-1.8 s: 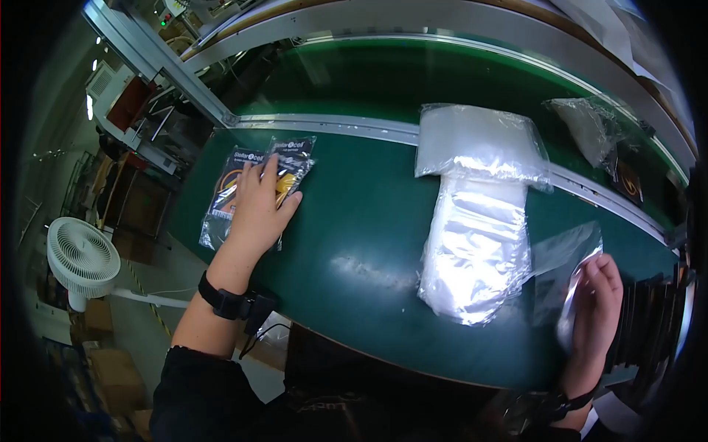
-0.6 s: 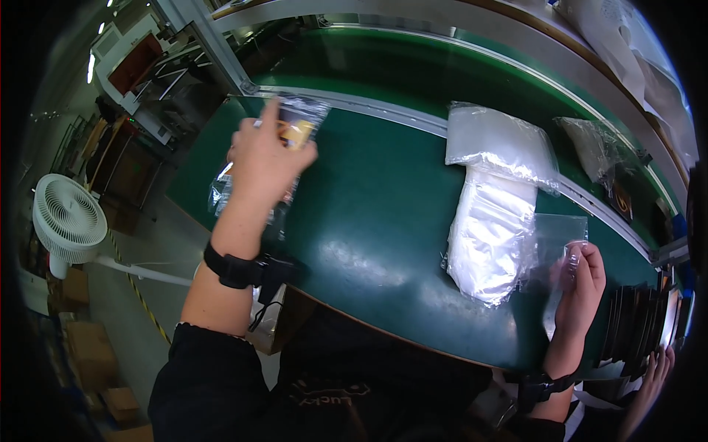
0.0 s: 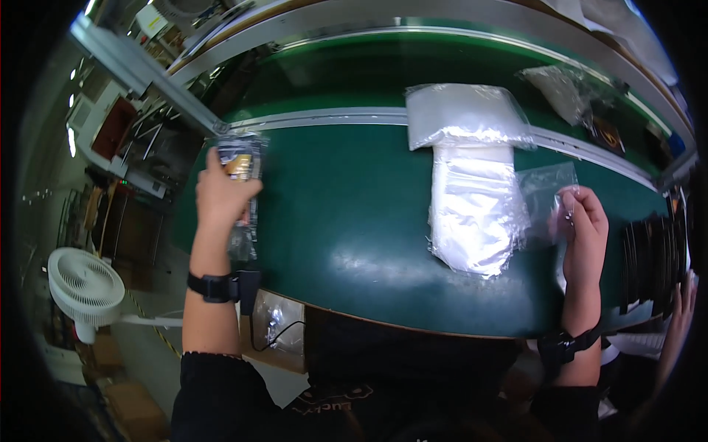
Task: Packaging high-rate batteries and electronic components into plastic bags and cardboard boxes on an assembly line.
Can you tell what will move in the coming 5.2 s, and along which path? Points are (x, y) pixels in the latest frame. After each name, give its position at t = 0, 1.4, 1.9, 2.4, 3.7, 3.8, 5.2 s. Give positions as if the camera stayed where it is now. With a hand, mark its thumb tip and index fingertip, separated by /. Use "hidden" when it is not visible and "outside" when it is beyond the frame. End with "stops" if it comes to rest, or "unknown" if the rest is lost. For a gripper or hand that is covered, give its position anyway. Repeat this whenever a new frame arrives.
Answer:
bagged black and orange battery box: (238, 172) (210, 187) stops
clear plastic bag: (547, 201) (503, 240) (461, 231) (383, 162) (366, 174) (365, 175) (323, 135)
black and orange battery box: hidden hidden hidden hidden (690, 239) (690, 239) (580, 206)
left hand: (254, 183)/(214, 148) (454, 303)/(470, 291) (408, 253)/(412, 247) (336, 136)/(346, 138) (366, 143)/(368, 141) (366, 143)/(368, 141) (287, 112)/(288, 97)
right hand: (569, 197)/(563, 197) (528, 238)/(519, 237) (488, 218)/(477, 216) (564, 171)/(560, 174) (557, 165)/(550, 167) (557, 165)/(550, 167) (584, 197)/(594, 199)

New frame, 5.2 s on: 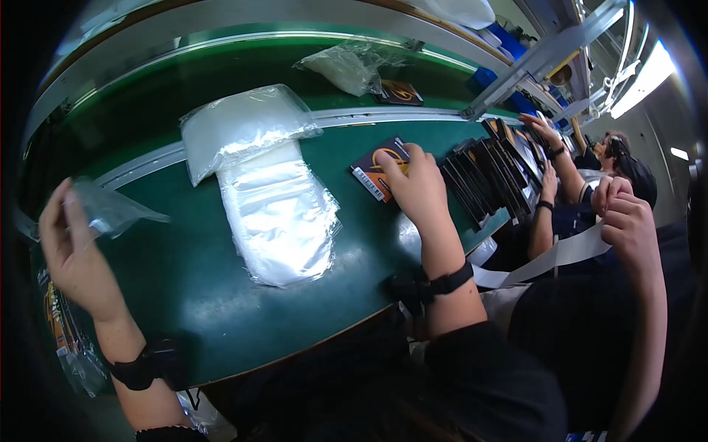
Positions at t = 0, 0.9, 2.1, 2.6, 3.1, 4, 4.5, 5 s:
clear plastic bag: (113, 210) (179, 255) (61, 141) (171, 259) (197, 243) (183, 244) (196, 210) (229, 267)
black and orange battery box: (384, 169) (200, 243) (245, 376) (241, 365) (250, 363) (230, 307) (193, 192) (239, 265)
left hand: (76, 199)/(73, 181) (133, 241)/(130, 240) unknown
right hand: (387, 157)/(400, 154) (300, 190)/(253, 218) (249, 339)/(213, 312) (233, 341)/(205, 312) (240, 347)/(215, 316) (237, 301)/(248, 304) (273, 297)/(253, 247) (260, 369)/(232, 355)

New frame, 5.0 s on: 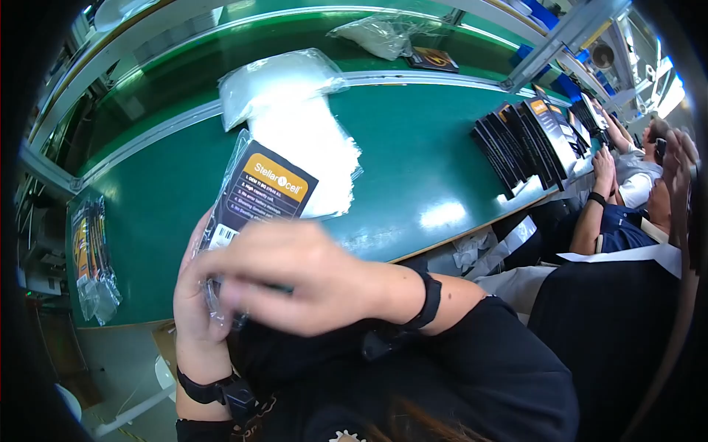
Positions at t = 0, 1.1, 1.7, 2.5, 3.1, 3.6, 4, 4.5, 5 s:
clear plastic bag: (252, 210) (138, 245) stops
black and orange battery box: (259, 204) (135, 234) stops
black and orange battery box: (433, 59) (433, 59) (432, 48) (225, 177) (199, 194) (195, 193) (193, 185) (223, 214) (332, 134)
left hand: (209, 256)/(223, 213) (203, 229)/(196, 178) (234, 230)/(230, 196) (186, 205)/(245, 165) (157, 223)/(224, 168) (160, 226)/(218, 174) (139, 245)/(222, 174) (186, 227)/(174, 198) (232, 225)/(225, 183)
right hand: (242, 282)/(216, 260) (383, 89)/(390, 77) (432, 51)/(439, 59) (285, 192)/(272, 158) (250, 263)/(229, 238) (252, 261)/(241, 246) (256, 233)/(247, 200) (298, 174)/(279, 175) (415, 130)/(403, 125)

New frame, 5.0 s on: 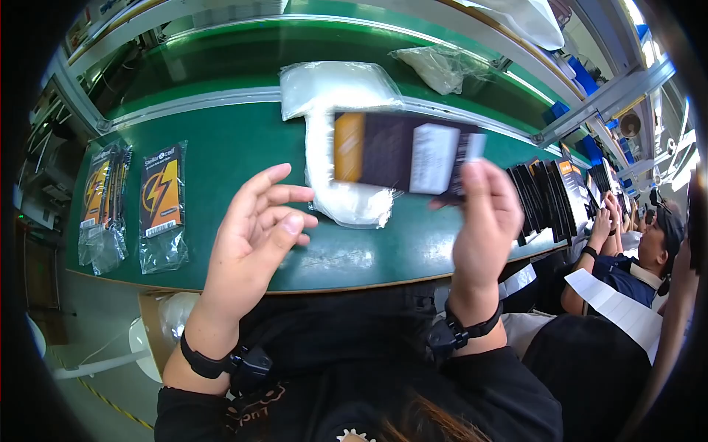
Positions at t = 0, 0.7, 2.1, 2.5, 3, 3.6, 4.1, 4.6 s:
clear plastic bag: (163, 206) (163, 206) (163, 206) (163, 206) (163, 206) (163, 206) (163, 206) (121, 186)
black and orange battery box: (161, 192) (161, 192) (161, 192) (161, 192) (161, 192) (161, 192) (161, 192) (122, 177)
black and orange battery box: (406, 154) (432, 146) (381, 209) (351, 211) (311, 190) (298, 199) (499, 204) (172, 148)
clear plastic bag: hidden (352, 173) (363, 161) (323, 141) (264, 124) (250, 134) (428, 215) (171, 157)
left hand: (290, 211)/(286, 169) (328, 205)/(334, 188) (345, 190)/(350, 169) (344, 165)/(355, 150) (285, 137)/(295, 123) (250, 143)/(277, 135) (327, 224)/(363, 218) (193, 181)/(159, 141)
right hand: (473, 169)/(461, 162) (414, 156)/(455, 147) (403, 193)/(398, 184) (379, 212)/(377, 202) (352, 258)/(348, 182) (318, 272)/(332, 173) (432, 231)/(435, 223) (342, 290)/(321, 265)

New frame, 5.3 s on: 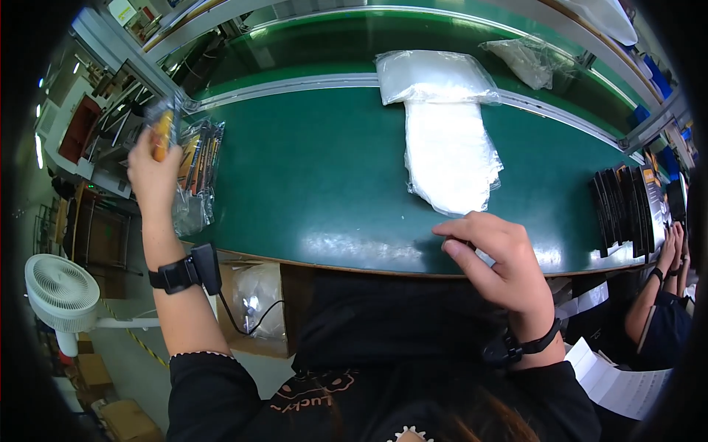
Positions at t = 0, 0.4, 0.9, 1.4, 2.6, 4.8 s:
clear plastic bag: (165, 135) (191, 155) (190, 164) (196, 159) hidden hidden
black and orange battery box: (167, 133) (191, 146) (191, 156) (197, 153) hidden hidden
black and orange battery box: (160, 133) (182, 144) (182, 153) (188, 153) (187, 145) (187, 145)
clear plastic bag: (160, 137) (180, 154) (180, 166) (186, 164) (187, 153) (187, 153)
left hand: (172, 151)/(148, 131) (188, 154)/(164, 136) (176, 142)/(187, 149) (175, 138)/(190, 145) (357, 93)/(366, 98) (337, 88)/(345, 91)
right hand: (455, 246)/(448, 233) (451, 234)/(445, 222) (224, 166)/(263, 142) (201, 172)/(226, 154) (503, 103)/(497, 104) (503, 107)/(497, 102)

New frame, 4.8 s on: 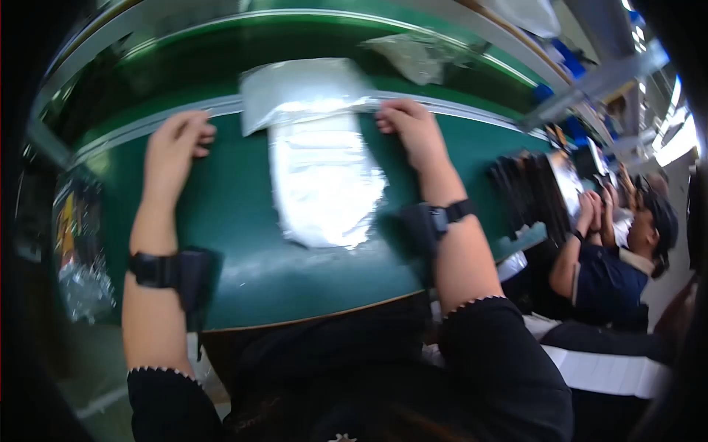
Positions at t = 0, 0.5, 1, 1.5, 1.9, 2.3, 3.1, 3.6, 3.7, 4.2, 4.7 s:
left hand: (200, 120)/(209, 120) (197, 135)/(201, 134) (193, 134)/(199, 131) (187, 135)/(192, 131) (182, 131)/(186, 128) (188, 134)/(193, 129) (187, 138)/(194, 131) (194, 136)/(199, 129) (193, 138)/(197, 131) (204, 140)/(207, 136) (206, 138)/(211, 138)
right hand: (385, 109)/(378, 105) (376, 110)/(369, 107) (378, 109)/(371, 105) (523, 222)/(507, 192) (585, 386)/(596, 432) (584, 398)/(585, 441) (619, 386)/(620, 390) (543, 157)/(492, 151) (390, 78)/(377, 82) (415, 101)/(408, 102) (414, 104)/(406, 104)

